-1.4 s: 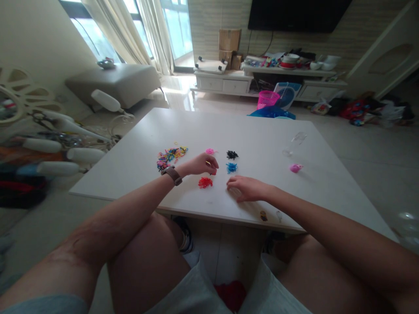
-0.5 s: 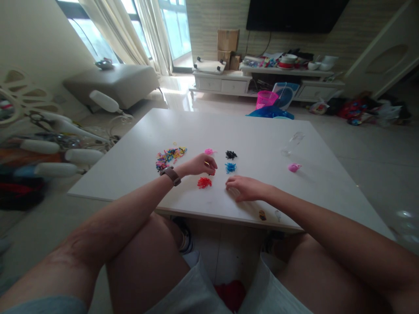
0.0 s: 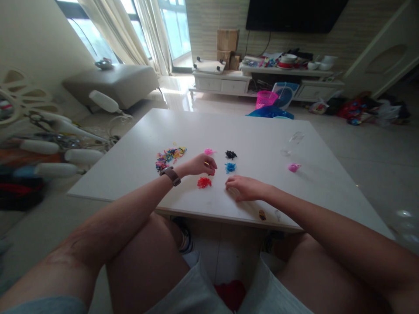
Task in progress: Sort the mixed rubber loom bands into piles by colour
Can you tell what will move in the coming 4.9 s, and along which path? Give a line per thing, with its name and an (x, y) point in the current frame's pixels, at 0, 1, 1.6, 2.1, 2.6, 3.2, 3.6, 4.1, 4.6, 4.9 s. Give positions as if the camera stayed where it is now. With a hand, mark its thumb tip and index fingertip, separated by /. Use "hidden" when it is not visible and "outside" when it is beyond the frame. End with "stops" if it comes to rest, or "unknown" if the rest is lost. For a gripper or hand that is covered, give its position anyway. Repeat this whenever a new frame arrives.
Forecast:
left hand: (214, 174)/(216, 171) (214, 174)/(215, 171) (215, 175)/(215, 171) (214, 174)/(215, 171) (214, 174)/(215, 171) (215, 175)/(216, 172) (215, 176)/(218, 173) (204, 177)/(210, 176) stops
right hand: (237, 200)/(227, 193) (237, 201)/(228, 193) (237, 200)/(227, 193) (237, 200)/(227, 193) (237, 200)/(228, 193) (236, 200)/(227, 192) (230, 191)/(218, 180) (232, 192)/(221, 186) (232, 193)/(224, 189) (231, 193)/(224, 189)

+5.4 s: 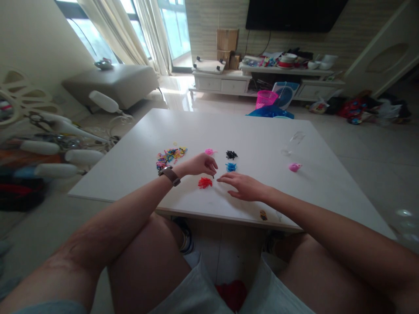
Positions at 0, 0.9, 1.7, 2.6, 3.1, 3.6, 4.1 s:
left hand: (217, 176)/(217, 172) (184, 146)/(183, 145) (174, 164)/(174, 162) (176, 161)/(175, 158) stops
right hand: (230, 193)/(217, 183) (234, 162)/(233, 157) (237, 168)/(236, 164) (239, 171)/(238, 169) (240, 173)/(238, 171) stops

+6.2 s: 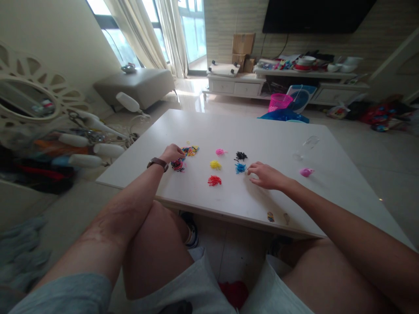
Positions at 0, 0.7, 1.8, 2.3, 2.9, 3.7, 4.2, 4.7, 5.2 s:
small bunch of loom bands: hidden (183, 152) (223, 170) (220, 165) (224, 165) (212, 161) (227, 167) (212, 175) hidden
left hand: (184, 158)/(183, 156) (185, 157)/(184, 156) (228, 175)/(226, 172) (225, 168)/(221, 166) (230, 173)/(226, 169) (213, 164)/(213, 161) (230, 174)/(230, 169) (211, 177)/(213, 178) (207, 169)/(208, 169)
right hand: (250, 179)/(247, 178) (251, 179)/(248, 178) (233, 187)/(224, 176) (242, 174)/(238, 168) (233, 182)/(224, 169) (235, 179)/(229, 170) (233, 182)/(225, 172) (236, 182)/(229, 177) (237, 184)/(231, 180)

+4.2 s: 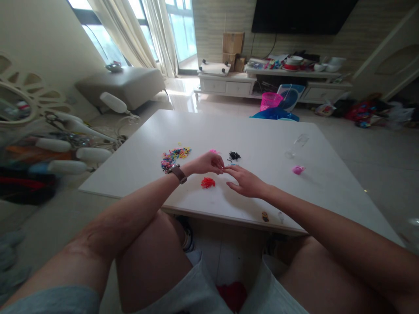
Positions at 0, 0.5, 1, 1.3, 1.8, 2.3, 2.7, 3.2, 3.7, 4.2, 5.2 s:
small bunch of loom bands: (221, 168) (206, 176) hidden hidden hidden hidden hidden hidden hidden hidden hidden
left hand: (224, 175)/(223, 170) (205, 179)/(206, 180) (200, 171)/(202, 170) (182, 157)/(181, 156) (173, 161)/(172, 159) (175, 163)/(173, 161) (175, 158)/(174, 156) (175, 157)/(174, 156) (173, 151)/(172, 150) (173, 154)/(174, 152) (177, 154)/(174, 151)
right hand: (227, 183)/(219, 173) (230, 183)/(223, 178) (232, 185)/(225, 181) (236, 193)/(231, 191) (236, 194)/(233, 194) stops

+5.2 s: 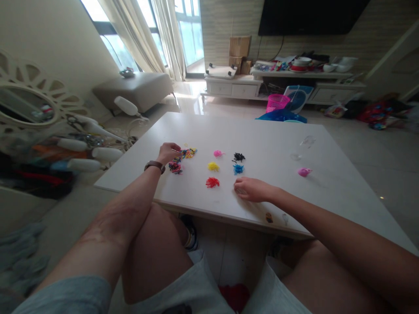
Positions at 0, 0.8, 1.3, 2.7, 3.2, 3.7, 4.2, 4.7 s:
small bunch of loom bands: hidden hidden (183, 165) (213, 153) (221, 153) (232, 161) (230, 162) (214, 161)
left hand: (183, 155)/(181, 151) (186, 157)/(185, 155) (184, 167)/(185, 165) (214, 153)/(214, 153) (222, 158)/(223, 153) (232, 167)/(235, 162) (230, 166)/(233, 160) (215, 163)/(217, 161)
right hand: (239, 195)/(238, 195) (239, 195)/(239, 196) (239, 195)/(239, 195) (239, 196)/(238, 195) (239, 190)/(232, 183) (239, 183)/(230, 167) (239, 182)/(230, 165) (247, 179)/(238, 166)

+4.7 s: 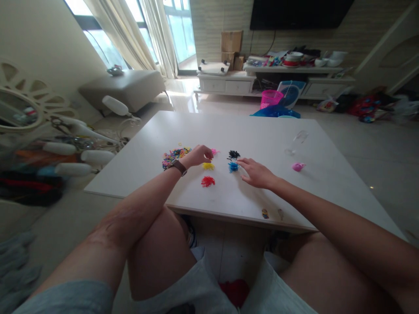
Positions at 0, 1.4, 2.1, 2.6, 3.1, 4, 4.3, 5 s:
left hand: (210, 162)/(213, 160) (206, 159)/(209, 159) (205, 160)/(209, 160) (206, 161)/(210, 161) (189, 156)/(190, 155) (190, 155)/(187, 157) (189, 154)/(187, 156) (190, 152)/(190, 151)

